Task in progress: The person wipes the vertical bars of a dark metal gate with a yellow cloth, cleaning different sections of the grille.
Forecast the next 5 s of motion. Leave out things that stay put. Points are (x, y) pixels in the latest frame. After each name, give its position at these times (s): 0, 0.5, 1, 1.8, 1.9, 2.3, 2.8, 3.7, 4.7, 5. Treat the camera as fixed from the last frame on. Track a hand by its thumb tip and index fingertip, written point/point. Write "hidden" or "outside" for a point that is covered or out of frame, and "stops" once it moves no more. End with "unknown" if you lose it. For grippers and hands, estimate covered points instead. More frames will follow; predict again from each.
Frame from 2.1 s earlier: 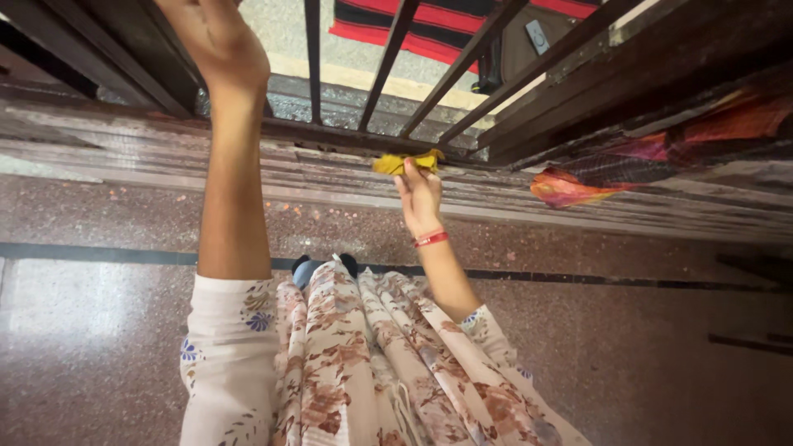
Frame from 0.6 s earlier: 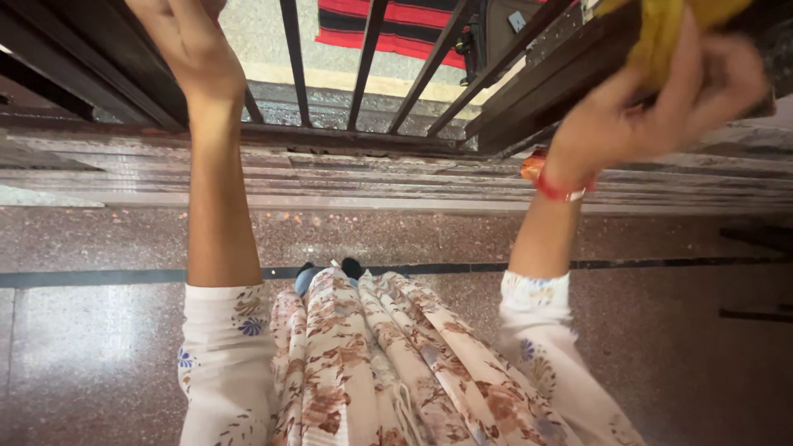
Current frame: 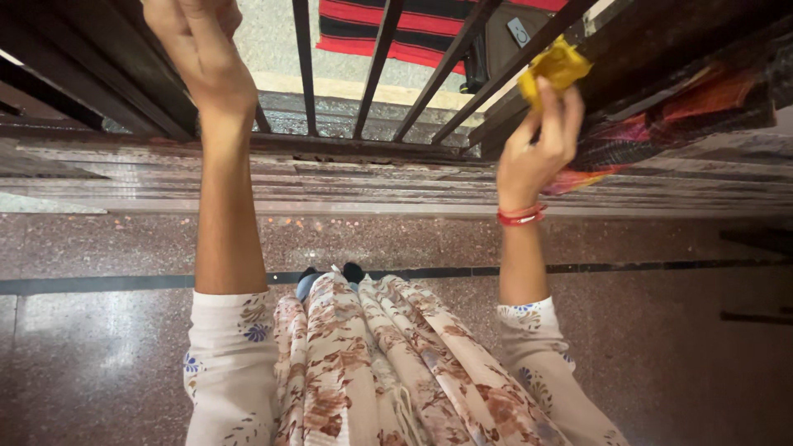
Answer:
yellow cloth: (554, 68) (466, 146) (537, 25) (442, 136) (471, 129) (468, 13) (389, 132) (364, 209) (342, 105) (348, 142)
left hand: outside/(213, 12) outside/(213, 11) outside/(200, 9) outside/(200, 17) outside/(198, 17) outside/(193, 17) outside/(190, 6) outside/(186, 2) outside/(192, 7) outside
right hand: (539, 111)/(544, 80) (472, 168)/(464, 150) (527, 76)/(535, 31) (444, 159)/(441, 142) (463, 155)/(462, 136) (447, 57)/(445, 22) (394, 150)/(385, 130) (379, 203)/(372, 196) (349, 132)/(342, 119) (358, 161)/(351, 144)

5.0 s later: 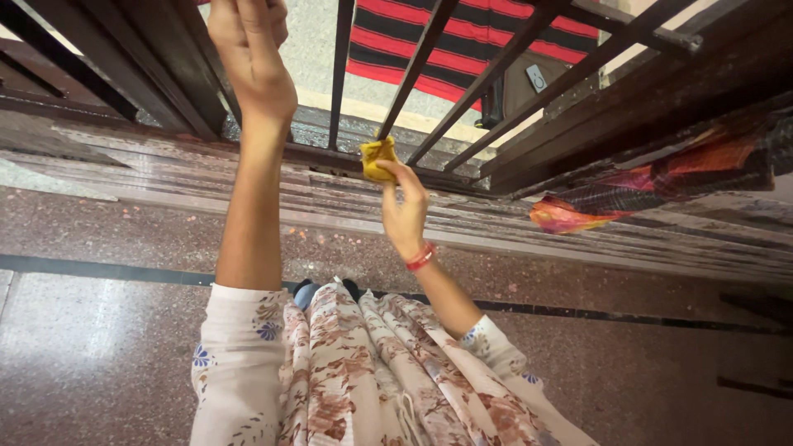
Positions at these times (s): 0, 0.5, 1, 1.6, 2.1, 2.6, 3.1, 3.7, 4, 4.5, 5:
yellow cloth: (378, 159) (386, 158) (322, 47) (325, 149) (356, 77) (284, 108) (291, 149) (166, 26) (213, 113) (274, 34) (291, 144)
left hand: outside/(267, 17) outside/(284, 8) outside outside/(277, 17) outside/(280, 15) (201, 51)/(227, 33) outside/(241, 4) (52, 27)/(88, 21) (138, 38)/(167, 45) (151, 40)/(173, 36) outside/(267, 3)
right hand: (386, 178)/(381, 160) (405, 166)/(402, 148) (360, 83)/(343, 41) (340, 166)/(334, 146) (357, 108)/(373, 70) (307, 123)/(301, 81) (303, 157)/(301, 142) (196, 42)/(189, 20) (229, 123)/(220, 102) (286, 75)/(283, 40) (309, 157)/(295, 139)

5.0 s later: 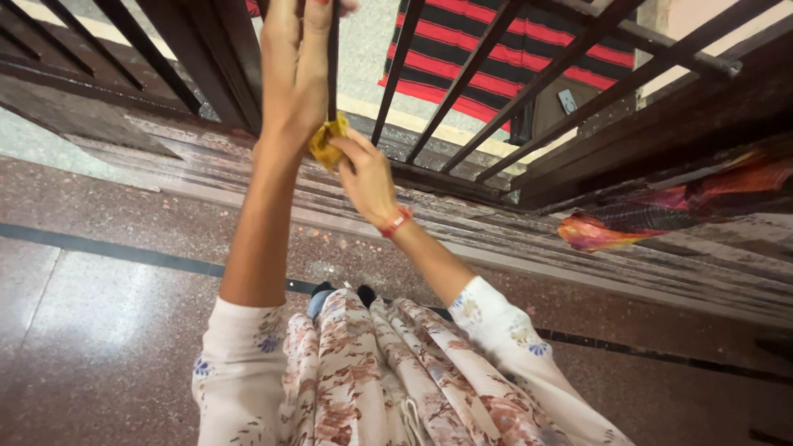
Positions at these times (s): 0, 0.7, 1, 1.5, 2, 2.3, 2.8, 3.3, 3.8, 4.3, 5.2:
yellow cloth: (328, 141) (376, 36) (366, 88) (362, 151) (479, 75) (455, 59) (418, 109) (398, 161) (420, 225) (530, 87) (463, 133)
left hand: outside/(332, 6) outside/(335, 13) outside/(335, 17) (319, 0)/(332, 32) (319, 1)/(328, 39) outside/(332, 33) (312, 1)/(324, 34) stops
right hand: (344, 155)/(333, 136) (388, 73)/(392, 42) (378, 115)/(377, 92) (373, 164)/(372, 146) (477, 101)/(495, 80) (456, 85)/(462, 61) (421, 125)/(428, 115) (401, 168)/(402, 159) (440, 223)/(434, 207) (530, 86)/(561, 88) (452, 155)/(472, 135)

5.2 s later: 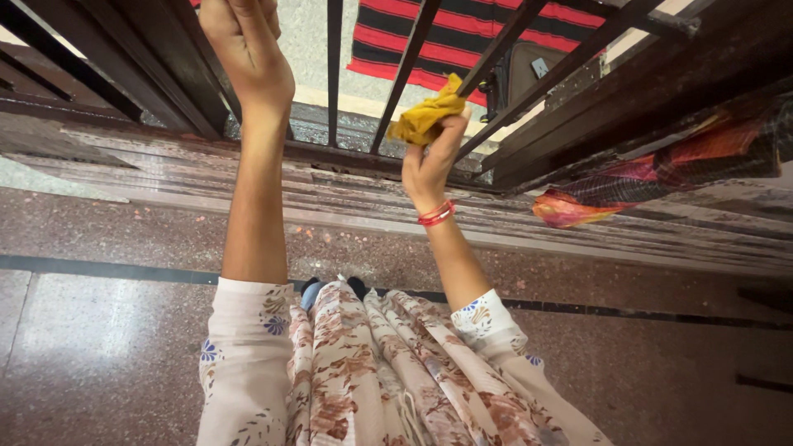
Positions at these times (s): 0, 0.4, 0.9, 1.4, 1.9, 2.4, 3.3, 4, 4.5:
yellow cloth: (429, 115) (410, 144) (448, 202) (556, 58) (497, 117) (486, 180) (657, 64) (543, 123) (484, 180)
right hand: (421, 140)/(438, 116) (413, 165)/(419, 142) (449, 213)/(467, 199) (532, 91)/(581, 56) (485, 135)/(522, 104) (484, 195)/(509, 179) (629, 79)/(664, 58) (521, 134)/(542, 124) (469, 193)/(482, 173)

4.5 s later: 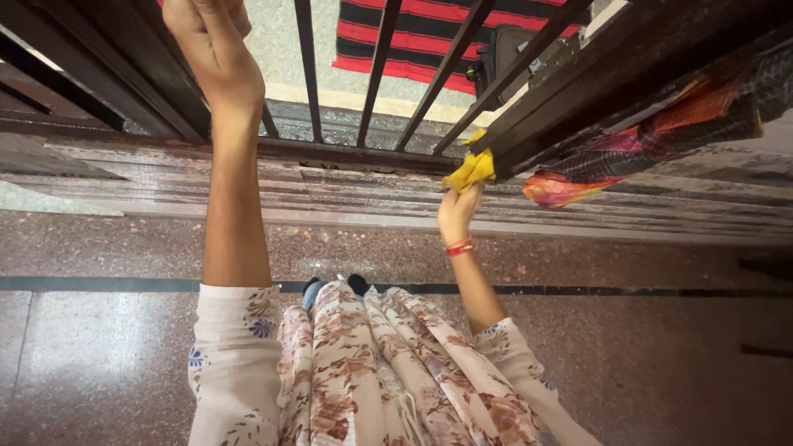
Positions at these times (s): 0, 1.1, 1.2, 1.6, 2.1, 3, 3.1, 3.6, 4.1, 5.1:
yellow cloth: (471, 167) (413, 165) (402, 164) (313, 160) (318, 166) (265, 139) (259, 142) (358, 165) (455, 166) (548, 84)
left hand: outside/(227, 29) outside/(240, 15) outside/(247, 13) outside outside outside outside/(289, 3) outside/(308, 4) outside outside
right hand: (457, 182)/(468, 161) (405, 184)/(419, 162) (390, 180)/(400, 164) (317, 171)/(315, 153) (331, 177)/(323, 146) (280, 167)/(282, 141) (262, 167)/(268, 135) (373, 181)/(364, 145) (469, 179)/(471, 161) (562, 78)/(542, 65)

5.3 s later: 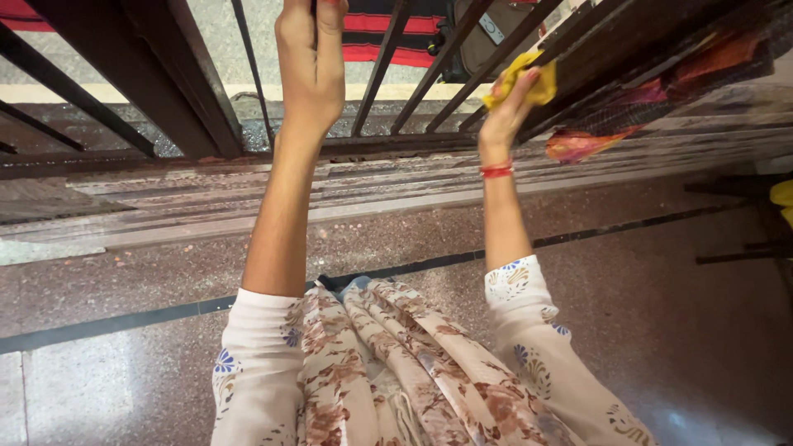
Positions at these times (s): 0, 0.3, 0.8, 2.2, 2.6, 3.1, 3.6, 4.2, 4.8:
yellow cloth: (525, 82) (492, 120) (495, 69) (432, 92) (477, 23) (422, 92) (414, 141) (388, 59) (410, 16)
left hand: outside/(339, 6) outside outside/(344, 5) outside/(334, 6) outside/(335, 11) outside outside outside outside
right hand: (539, 72)/(514, 73) (495, 124)/(506, 113) (503, 76)/(506, 53) (436, 99)/(447, 80) (475, 17)/(461, 7) (420, 90)/(409, 81) (403, 149)/(403, 136) (379, 72)/(390, 32) (393, 20)/(379, 6)

